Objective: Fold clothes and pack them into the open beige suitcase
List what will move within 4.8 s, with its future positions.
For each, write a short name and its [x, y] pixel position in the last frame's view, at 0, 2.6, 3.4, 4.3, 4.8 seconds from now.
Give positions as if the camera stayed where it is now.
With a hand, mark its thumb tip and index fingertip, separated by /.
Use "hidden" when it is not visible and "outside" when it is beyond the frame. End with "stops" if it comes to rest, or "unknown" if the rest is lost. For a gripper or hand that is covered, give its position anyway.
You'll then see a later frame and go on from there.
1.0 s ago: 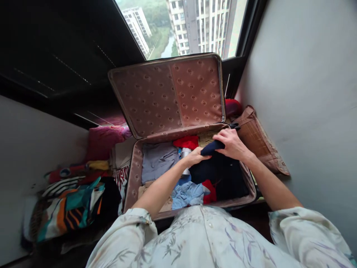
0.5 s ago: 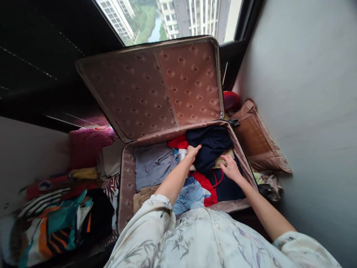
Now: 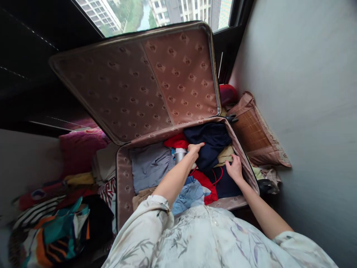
dark navy garment: [208, 141] [91, 170] stops
olive khaki garment: [225, 155] [117, 170] stops
light blue garment: [191, 195] [191, 195] [191, 195] [186, 195] [173, 213]
red garment: [206, 186] [206, 186] [206, 186] [193, 202] [193, 205]
left hand: [205, 143]/[200, 143] [80, 178]/[67, 173] [146, 171]/[143, 169] [185, 199]/[194, 188] [179, 214]/[181, 212]
right hand: [227, 160]/[229, 154] [174, 196]/[177, 191] [194, 201]/[194, 195] [199, 208]/[197, 208] [194, 159]/[193, 154]

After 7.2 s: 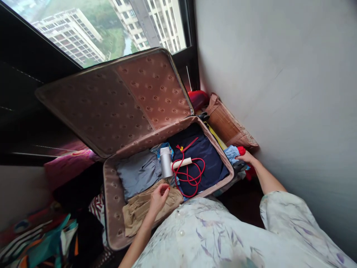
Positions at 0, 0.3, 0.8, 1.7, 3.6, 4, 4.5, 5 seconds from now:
red garment: [250, 173] [252, 171] [254, 163] stops
silver hair dryer with red cord: [166, 163] [166, 163] [167, 163] [180, 96] [218, 132] [218, 132] [218, 132] hidden
small white patterned cloth: hidden hidden hidden [165, 175] [165, 175] [154, 189] [169, 152] [215, 122]
bright blue patterned cap: [162, 150] [162, 150] [162, 150] [162, 150] [163, 153] [165, 150] [186, 167] [222, 129]
left hand: [169, 189]/[169, 188] [166, 193]/[167, 192] [167, 190]/[167, 187] [162, 196]/[164, 194] [172, 174]/[169, 169] [155, 193]/[156, 188] [179, 174]/[181, 157] [171, 183]/[172, 180]
right hand: [233, 152]/[234, 148] [238, 149]/[242, 147] [183, 167]/[177, 161] [198, 110]/[198, 106] [164, 162]/[159, 152] [161, 147]/[160, 145] [179, 158]/[181, 153] [211, 130]/[212, 123]

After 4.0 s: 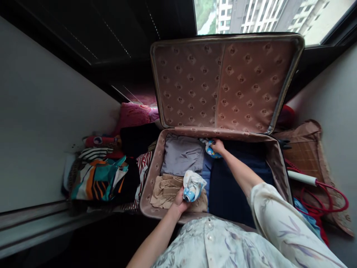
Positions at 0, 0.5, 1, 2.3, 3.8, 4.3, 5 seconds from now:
small white patterned cloth: [193, 185] [239, 170] [305, 165] hidden hidden hidden hidden
bright blue patterned cap: [213, 149] [243, 195] [303, 175] [304, 171] stops
beige shorts: [169, 191] [169, 191] [169, 191] [185, 201] [193, 151] [178, 141] [134, 111]
lavender grey shorts: [183, 156] [183, 156] [183, 156] [183, 156] [184, 169] [173, 166] [131, 146]
left hand: [190, 187]/[191, 181] [240, 204]/[243, 181] [214, 195]/[214, 191] [168, 208]/[169, 204] unknown
right hand: [212, 146]/[210, 141] [240, 180]/[239, 171] [285, 166]/[290, 158] [191, 210]/[188, 201] [187, 177]/[189, 158] [196, 175]/[205, 156] [197, 161]/[200, 154]

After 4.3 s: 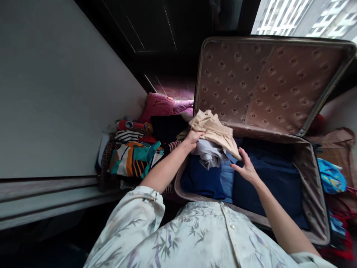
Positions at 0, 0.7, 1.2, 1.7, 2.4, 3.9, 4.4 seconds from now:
beige shorts: [215, 132] [189, 98] [173, 107] [173, 116] [172, 126] stops
lavender grey shorts: [210, 153] [184, 129] [172, 132] [170, 135] [167, 138] stops
folded white garment: hidden [210, 146] [210, 146] [210, 146] [205, 149] hidden [139, 129]
left hand: [207, 134]/[206, 129] [176, 105]/[175, 103] [162, 116]/[159, 115] unknown
right hand: [230, 164]/[238, 148] [222, 154]/[225, 148] [222, 155]/[224, 150] [220, 146]/[224, 138] [211, 158]/[209, 155] [255, 181]/[256, 179] [278, 185]/[288, 180]

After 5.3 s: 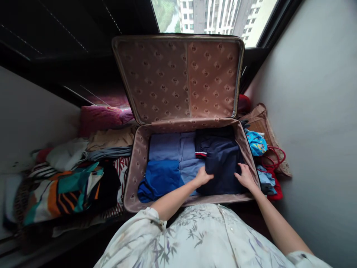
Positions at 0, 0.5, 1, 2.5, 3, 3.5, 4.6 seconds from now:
folded navy clothes with striped trim: [223, 168] [224, 145] [221, 146] [138, 121] [68, 158] [77, 151] [77, 151]
royal blue garment: [161, 179] [161, 179] [161, 179] [161, 179] [161, 179] [161, 179] [132, 174]
left hand: [214, 176]/[212, 171] [212, 148]/[208, 143] [209, 144]/[203, 140] [108, 126]/[112, 126] [12, 168]/[21, 164] [48, 172]/[30, 164] [108, 186]/[103, 174]
right hand: [236, 172]/[237, 164] [248, 170]/[250, 163] [241, 178]/[241, 174] [220, 188]/[221, 183] [197, 189]/[200, 184] [195, 188]/[196, 184] [198, 192]/[198, 188]

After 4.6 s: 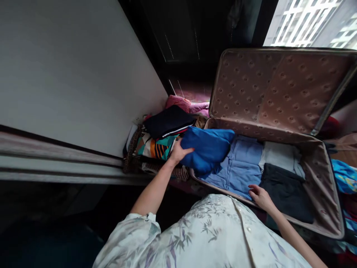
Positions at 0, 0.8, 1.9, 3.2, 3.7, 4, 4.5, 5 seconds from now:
royal blue garment: [206, 148] [180, 148] [175, 150] stops
folded charcoal shorts: [286, 192] [286, 192] [284, 183] [289, 157] [294, 162] [299, 161] [212, 117] [189, 125]
folded light grey garment: [282, 157] [282, 157] [282, 157] hidden [279, 149] [280, 143] hidden hidden
left hand: [194, 148]/[190, 140] [169, 152]/[167, 141] [281, 188]/[268, 179] [282, 160]/[270, 151] [283, 164]/[277, 152] [289, 160]/[278, 148] [201, 118]/[197, 112] [184, 127]/[170, 122]
right hand: [250, 191]/[247, 188] [250, 191]/[247, 188] [296, 191]/[297, 182] [295, 195]/[288, 189] [293, 196]/[287, 190] [295, 198]/[289, 194] [294, 198]/[290, 196] [273, 195]/[269, 192]

